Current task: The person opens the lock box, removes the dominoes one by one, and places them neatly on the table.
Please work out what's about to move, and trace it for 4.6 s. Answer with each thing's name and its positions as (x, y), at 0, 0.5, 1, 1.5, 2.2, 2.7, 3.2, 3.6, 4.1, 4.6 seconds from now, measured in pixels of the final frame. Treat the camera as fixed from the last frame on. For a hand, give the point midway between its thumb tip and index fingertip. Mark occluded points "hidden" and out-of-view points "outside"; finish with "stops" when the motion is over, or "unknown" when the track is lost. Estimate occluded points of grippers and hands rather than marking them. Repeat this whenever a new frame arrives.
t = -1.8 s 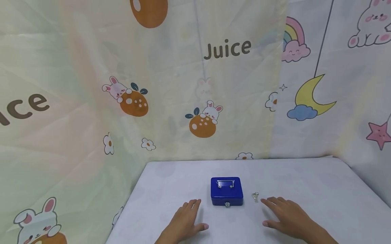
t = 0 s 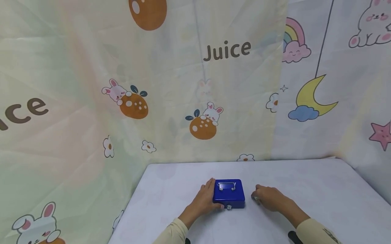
small silver keys on a ring: (256, 198) (257, 200) (257, 202) (258, 202) (258, 202) (259, 201) (258, 203) (254, 209) (245, 213) (243, 214)
right hand: (258, 202) (259, 201) (262, 203) (263, 204) (263, 204) (264, 205) (263, 209) (261, 214) (252, 219) (248, 222)

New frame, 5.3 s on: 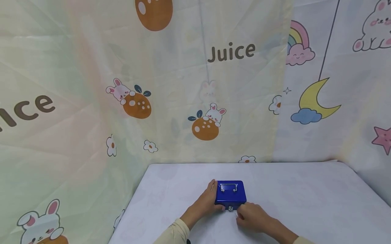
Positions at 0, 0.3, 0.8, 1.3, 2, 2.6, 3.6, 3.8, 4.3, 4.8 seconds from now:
small silver keys on a ring: (238, 213) (235, 212) (233, 212) (232, 212) stops
right hand: (241, 224) (239, 223) (238, 221) (236, 222) (234, 222) stops

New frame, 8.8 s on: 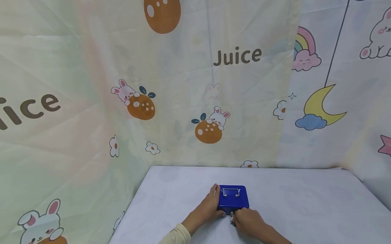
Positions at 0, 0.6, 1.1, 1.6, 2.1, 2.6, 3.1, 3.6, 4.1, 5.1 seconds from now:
right hand: (239, 224) (238, 225) (237, 222) (240, 210) (242, 203) stops

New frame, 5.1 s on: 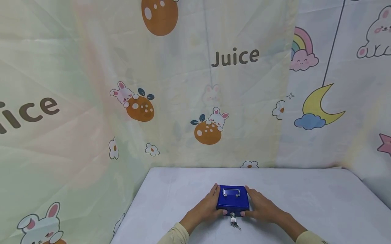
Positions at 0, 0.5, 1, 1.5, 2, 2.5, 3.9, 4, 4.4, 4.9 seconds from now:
right hand: (245, 202) (245, 202) (245, 201) (246, 202) (248, 201) (248, 198) (248, 195) (248, 195) (248, 193) (248, 192)

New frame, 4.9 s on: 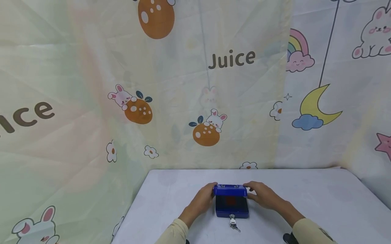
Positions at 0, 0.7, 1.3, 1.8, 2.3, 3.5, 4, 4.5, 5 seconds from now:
left hand: (218, 189) (217, 186) (218, 186) (219, 186) (218, 186) (218, 186) (218, 190) (220, 197) (226, 202)
right hand: (247, 193) (245, 191) (245, 191) (244, 189) (244, 187) (245, 188) (249, 191) (242, 193) (232, 198)

